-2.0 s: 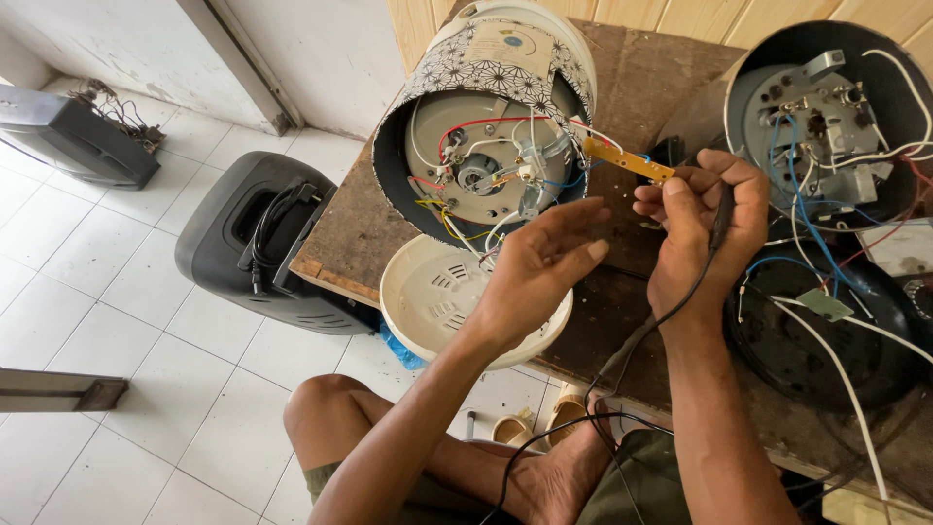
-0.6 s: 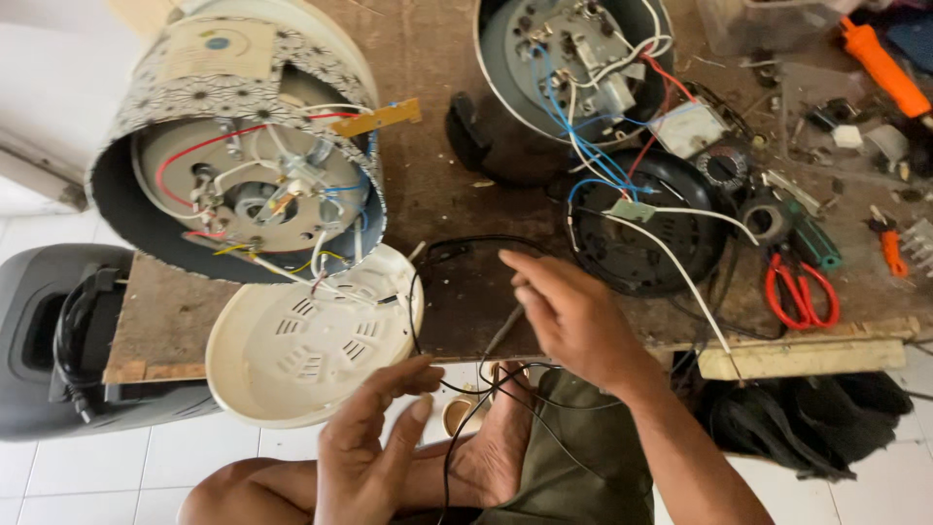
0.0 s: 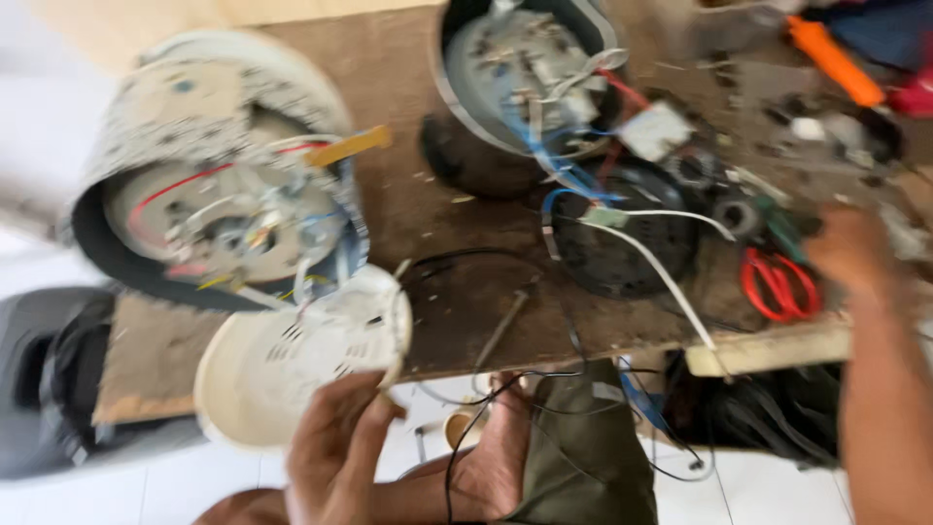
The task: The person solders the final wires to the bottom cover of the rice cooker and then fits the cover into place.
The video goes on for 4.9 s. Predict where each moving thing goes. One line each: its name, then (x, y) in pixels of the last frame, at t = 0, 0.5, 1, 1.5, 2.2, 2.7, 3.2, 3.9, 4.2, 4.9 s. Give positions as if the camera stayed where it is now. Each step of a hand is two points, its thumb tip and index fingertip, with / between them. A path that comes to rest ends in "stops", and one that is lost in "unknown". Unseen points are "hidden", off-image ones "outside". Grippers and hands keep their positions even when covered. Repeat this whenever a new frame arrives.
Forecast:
yellow circuit board: (348, 146) (348, 146) (348, 146) (359, 162) (367, 162) (368, 159) (377, 154) (361, 141) stops
chipped magnifying glass lens: hidden hidden hidden (404, 227) (418, 220) (411, 224) (498, 248) (515, 250) (513, 255) (512, 257)
left hand: (387, 409)/(382, 384) (427, 220)/(429, 203) (401, 170)/(396, 149) (403, 190)/(398, 180) (410, 188)/(406, 181) (415, 199)/(404, 189) (399, 179)/(410, 173) (434, 446)/(442, 432) (385, 454)/(385, 441) (356, 417)/(340, 410)

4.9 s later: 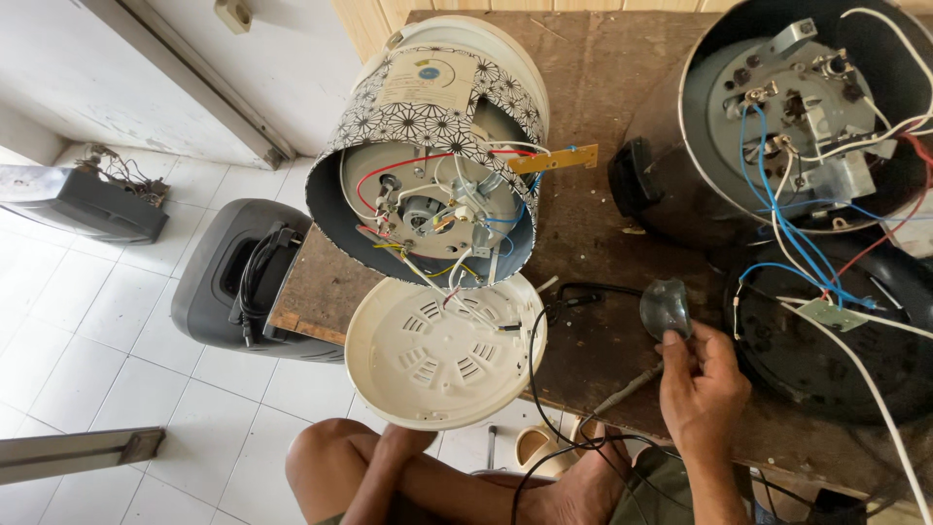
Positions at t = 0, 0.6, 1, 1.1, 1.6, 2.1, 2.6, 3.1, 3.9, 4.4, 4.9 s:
left hand: (454, 405)/(443, 393) (487, 419)/(493, 398) (484, 422)/(495, 401) (484, 422)/(493, 403) (484, 420)/(490, 402) (487, 420)/(494, 397) (483, 419)/(488, 411) (486, 420)/(492, 404) (485, 417)/(490, 396) (482, 419)/(491, 403) (480, 417)/(493, 407)

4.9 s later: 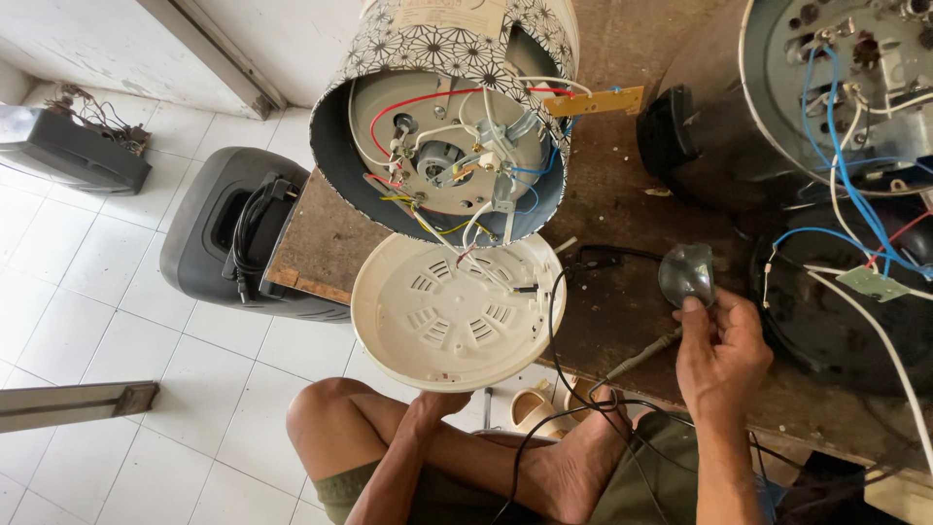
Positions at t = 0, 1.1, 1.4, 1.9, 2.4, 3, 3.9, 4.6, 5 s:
left hand: (481, 378)/(494, 369) (477, 379)/(490, 377) (476, 380)/(491, 378) (475, 380)/(484, 383) (472, 351)/(476, 332) (474, 377)/(485, 379) (477, 377)/(495, 354) (485, 380)/(479, 371) (483, 381)/(480, 369)

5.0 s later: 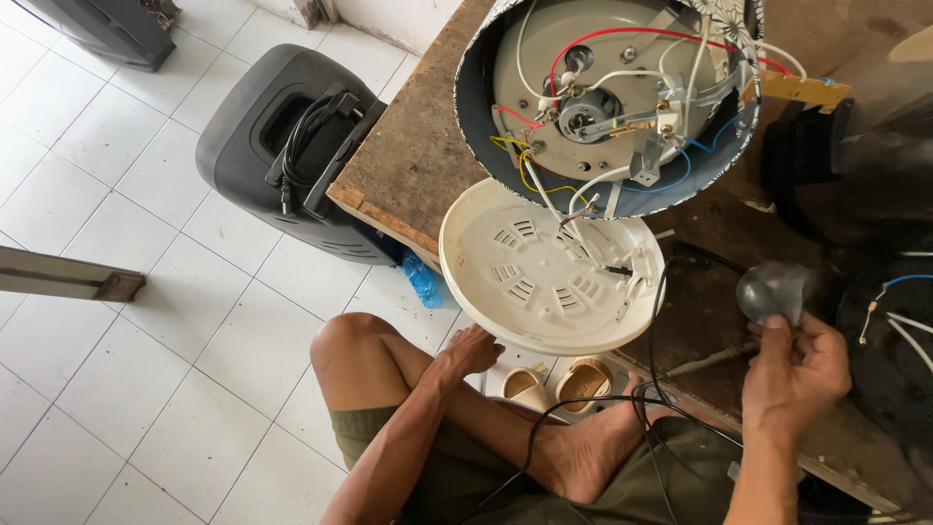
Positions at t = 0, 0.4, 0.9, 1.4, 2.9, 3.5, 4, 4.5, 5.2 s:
chipped magnifying glass lens: (773, 293) (756, 248) (760, 236) stops
gray test probe with black lead: (710, 359) (710, 359) (710, 359) (775, 387) (552, 304) (578, 293) (585, 280) (570, 261) (620, 244)
black test probe with black lead: (685, 263) (685, 263) (685, 263) (685, 263) (447, 212) (470, 141) (490, 152) (501, 160) (497, 166)
white patterned rice cooker: (609, 82) (609, 82) (609, 82) (609, 82) (609, 82) (609, 82) (609, 82) (636, 114) (631, 115)
left hand: (506, 353)/(502, 341) (516, 352)/(518, 343) (535, 393)/(534, 365) (600, 430)/(614, 385) (485, 199)/(493, 200) (523, 177)/(527, 169) (527, 177)/(528, 179) (520, 190)/(526, 189) (523, 194)/(529, 193)
right hand: (780, 328)/(785, 325) (770, 277)/(770, 270) (750, 392)/(714, 342) (762, 368)/(789, 354) (562, 299)/(548, 251) (582, 281)/(562, 257) (589, 276)/(573, 243) (590, 257)/(584, 225) (609, 232)/(607, 183)

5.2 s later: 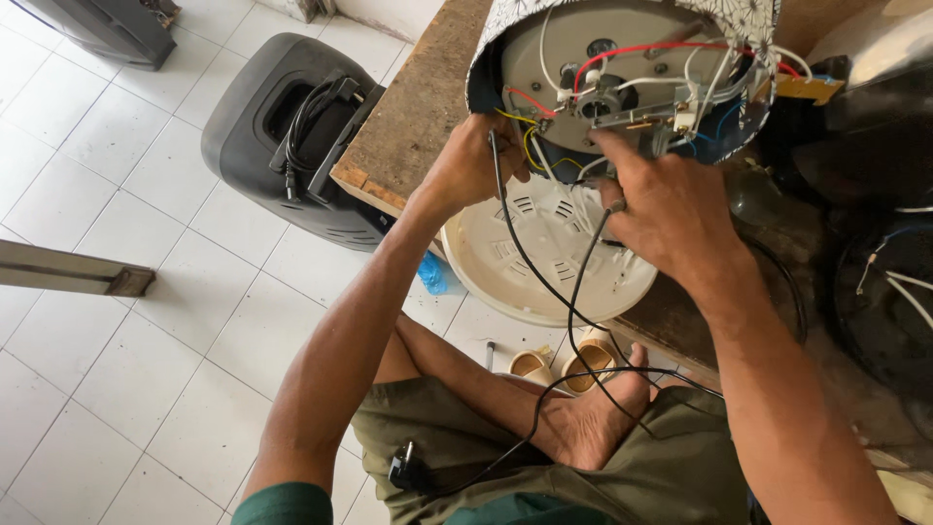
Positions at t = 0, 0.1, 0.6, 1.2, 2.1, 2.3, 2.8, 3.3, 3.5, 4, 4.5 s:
gray test probe with black lead: (615, 206) (627, 198) (678, 175) (680, 177) (648, 223) (657, 225) (612, 205) (601, 194) (615, 198) (572, 229) (622, 219)
black test probe with black lead: (494, 141) (499, 139) (516, 133) (491, 152) (516, 161) (512, 162) (503, 160) (499, 158) stops
white patterned rice cooker: (622, 76) (631, 71) (653, 63) stops
left hand: (519, 164)/(526, 162) (520, 159)/(527, 157) (533, 160)/(539, 171) (545, 169)/(559, 147) (563, 169)/(553, 152) stops
right hand: (605, 194)/(602, 147) (613, 187)/(609, 139) (655, 167)/(638, 114) (655, 167)/(640, 115) (620, 199)/(608, 189) (622, 202)/(615, 191) (578, 193)/(593, 192) (588, 179)/(603, 193) (602, 180)/(615, 192) (591, 214)/(597, 213) (571, 204)/(568, 193)

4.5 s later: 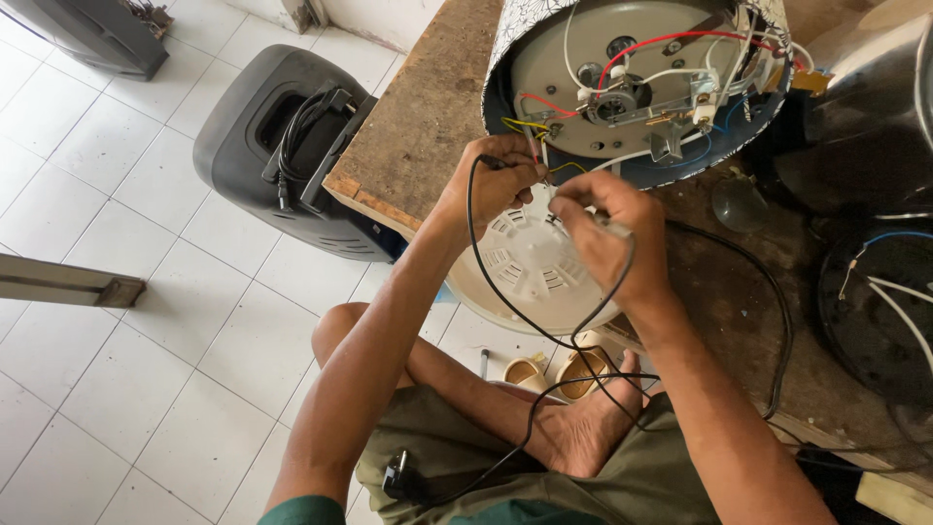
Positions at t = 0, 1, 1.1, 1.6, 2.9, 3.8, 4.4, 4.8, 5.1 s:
gray test probe with black lead: (612, 227) (606, 199) (609, 201) (596, 199) (608, 209) (621, 201) (609, 199) (621, 201) (615, 207)
black test probe with black lead: (493, 162) (493, 158) (495, 158) (503, 164) (505, 167) (499, 168) (505, 173) (501, 176) (498, 193)
left hand: (548, 178)/(548, 162) (551, 171)/(549, 159) (552, 172)/(550, 160) (550, 173)/(549, 159) (561, 171)/(551, 163) (563, 169)/(552, 163) (562, 173)/(551, 166) (545, 174)/(545, 172) (547, 174)/(537, 179)

